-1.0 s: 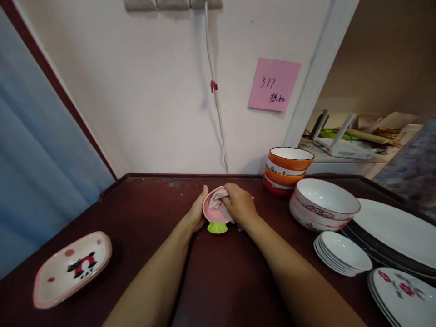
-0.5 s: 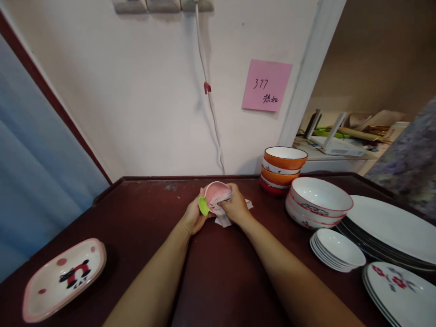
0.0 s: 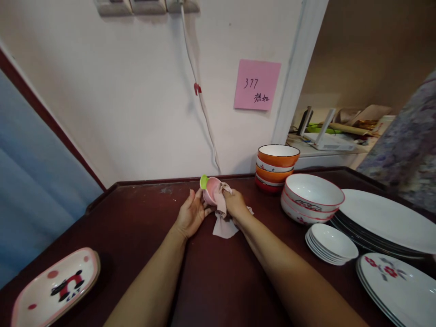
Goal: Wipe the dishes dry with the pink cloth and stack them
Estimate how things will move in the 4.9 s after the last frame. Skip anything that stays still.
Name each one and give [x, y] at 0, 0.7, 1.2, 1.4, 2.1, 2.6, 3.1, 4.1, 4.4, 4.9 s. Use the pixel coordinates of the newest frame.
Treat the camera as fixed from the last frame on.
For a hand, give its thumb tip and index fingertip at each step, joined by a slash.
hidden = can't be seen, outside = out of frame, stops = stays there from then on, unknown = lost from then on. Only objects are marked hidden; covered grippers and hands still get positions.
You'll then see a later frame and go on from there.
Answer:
small pink radish-shaped bowl with green leaf handle: [212, 191] [211, 198] [209, 195] [209, 193] [207, 204] [209, 210] [205, 202] [205, 193] [201, 190] [202, 191]
pale pink cloth: [223, 213] [222, 213] [224, 212] [224, 211] [219, 205] [217, 206] [226, 189] [228, 197] [219, 191] [218, 194]
left hand: [195, 189]/[211, 184] [200, 193]/[211, 193] [199, 189]/[211, 184] [207, 198]/[208, 185] [196, 187]/[215, 192] [201, 189]/[218, 197] [192, 186]/[207, 189] [205, 193]/[203, 184] [206, 193]/[200, 183] [198, 188]/[201, 183]
right hand: [223, 189]/[221, 194] [218, 195]/[222, 193] [221, 193]/[223, 197] [224, 190]/[223, 194] [217, 202]/[214, 193] [216, 200]/[216, 195] [232, 180]/[228, 183] [217, 192]/[215, 197] [216, 190]/[212, 190] [208, 203]/[208, 206]

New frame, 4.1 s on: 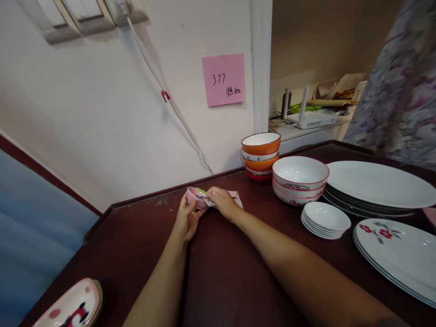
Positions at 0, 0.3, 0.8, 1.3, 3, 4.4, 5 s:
small pink radish-shaped bowl with green leaf handle: [197, 198] [192, 196] [194, 197] [187, 199] hidden [208, 202] [205, 198]
pale pink cloth: [220, 197] [209, 194] [210, 196] [203, 201] [204, 191] [215, 184] [218, 189]
left hand: [196, 198]/[194, 189] [197, 198]/[190, 189] [189, 195]/[191, 189] [175, 196]/[193, 191] unknown
right hand: [208, 195]/[207, 200] [205, 194]/[201, 194] [202, 207]/[203, 210] [200, 209]/[199, 211] [196, 203]/[189, 191] [213, 182]/[215, 188] [214, 179]/[211, 184]

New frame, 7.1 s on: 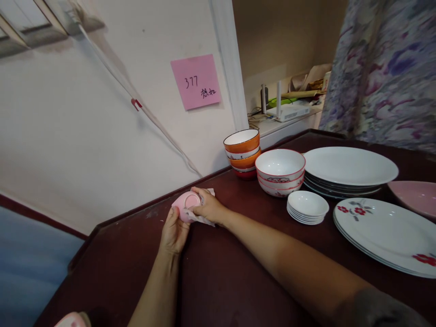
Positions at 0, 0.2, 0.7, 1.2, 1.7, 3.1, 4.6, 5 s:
small pink radish-shaped bowl with green leaf handle: [187, 206] [189, 203] [184, 205] [179, 205] [179, 205] [201, 196] [174, 213] [179, 208]
pale pink cloth: [202, 212] [200, 211] [200, 209] [199, 207] [199, 207] [205, 211] [189, 211] [196, 213]
left hand: [179, 205]/[181, 199] [181, 205]/[183, 199] [175, 206]/[178, 199] [165, 207]/[170, 195] [166, 207]/[170, 196] [181, 204]/[176, 195] [169, 203]/[182, 197] [167, 207]/[181, 202]
right hand: [190, 209]/[192, 188] [191, 204]/[195, 188] [189, 205]/[188, 186] [192, 199]/[194, 192] [194, 198]/[194, 191] [208, 191]/[203, 188] [175, 239]/[172, 212] [184, 226]/[183, 223]

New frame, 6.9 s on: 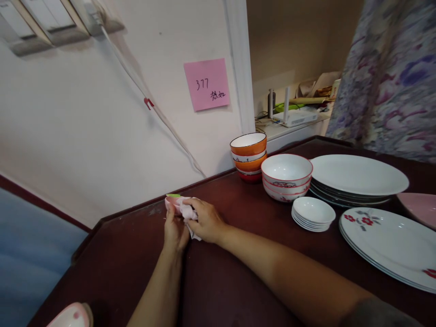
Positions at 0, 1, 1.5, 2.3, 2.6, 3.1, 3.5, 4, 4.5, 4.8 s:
small pink radish-shaped bowl with green leaf handle: [175, 203] [182, 202] [179, 205] [178, 206] [179, 206] [189, 206] [193, 208] [192, 208] [177, 206] [180, 204]
pale pink cloth: [189, 215] [196, 207] [193, 218] [197, 222] [206, 207] [205, 218] [206, 226] [204, 225] [201, 224] [195, 212]
left hand: [172, 203]/[181, 199] [170, 204]/[189, 200] [170, 205]/[184, 198] [164, 206]/[183, 197] [159, 207]/[178, 195] [175, 202]/[194, 196] [179, 202]/[196, 199] [179, 202]/[196, 199] [160, 208]/[178, 197] [166, 204]/[185, 195]
right hand: [189, 219]/[182, 203] [186, 222]/[184, 216] [181, 221]/[182, 216] [194, 207]/[192, 209] [210, 191]/[207, 192] [202, 197]/[206, 203] [197, 209]/[207, 195] [201, 204]/[205, 195] [202, 197]/[203, 198] [194, 202]/[191, 198]

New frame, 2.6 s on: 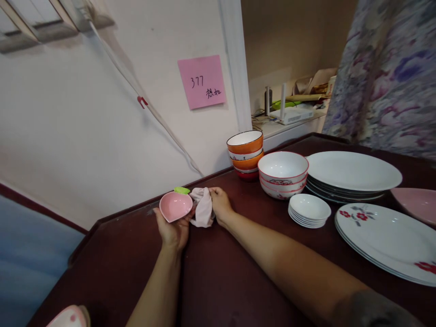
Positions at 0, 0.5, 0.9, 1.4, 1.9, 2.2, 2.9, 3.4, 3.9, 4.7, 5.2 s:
small pink radish-shaped bowl with green leaf handle: [176, 206] [186, 206] [190, 208] [189, 208] [174, 206] [177, 204] [179, 203] [183, 199] [177, 203] [177, 211] [182, 211]
pale pink cloth: [202, 207] [201, 218] [203, 225] [201, 224] [197, 224] [191, 212] [190, 216] [192, 214] [192, 222] [205, 217] [215, 217]
left hand: [156, 208]/[174, 195] [171, 202]/[191, 196] [176, 202]/[194, 199] [176, 202]/[193, 199] [156, 209]/[175, 198] [163, 205]/[182, 195] [170, 202]/[188, 196] [179, 203]/[187, 197] [168, 205]/[177, 198] [160, 207]/[183, 201] [165, 205]/[184, 200]
right hand: [207, 191]/[204, 192] [199, 197]/[203, 202] [194, 209]/[204, 194] [198, 204]/[202, 195] [199, 197]/[201, 198] [191, 202]/[187, 198] [179, 223]/[180, 208] [182, 219]/[177, 207] [183, 211]/[187, 211] [203, 187]/[203, 180] [193, 192]/[194, 196]

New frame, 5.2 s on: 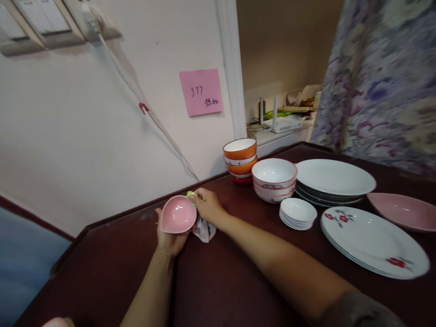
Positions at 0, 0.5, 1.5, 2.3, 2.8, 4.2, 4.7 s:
small pink radish-shaped bowl with green leaf handle: [178, 214] [156, 177] outside [409, 198] [407, 198] hidden hidden
left hand: [161, 208]/[181, 204] [173, 202]/[194, 198] [180, 198]/[192, 197] [184, 199]/[193, 197] [186, 199]/[193, 198] [186, 212]/[194, 208] [186, 216]/[194, 214]
right hand: [190, 196]/[190, 200] [191, 150]/[194, 162] outside outside outside unknown

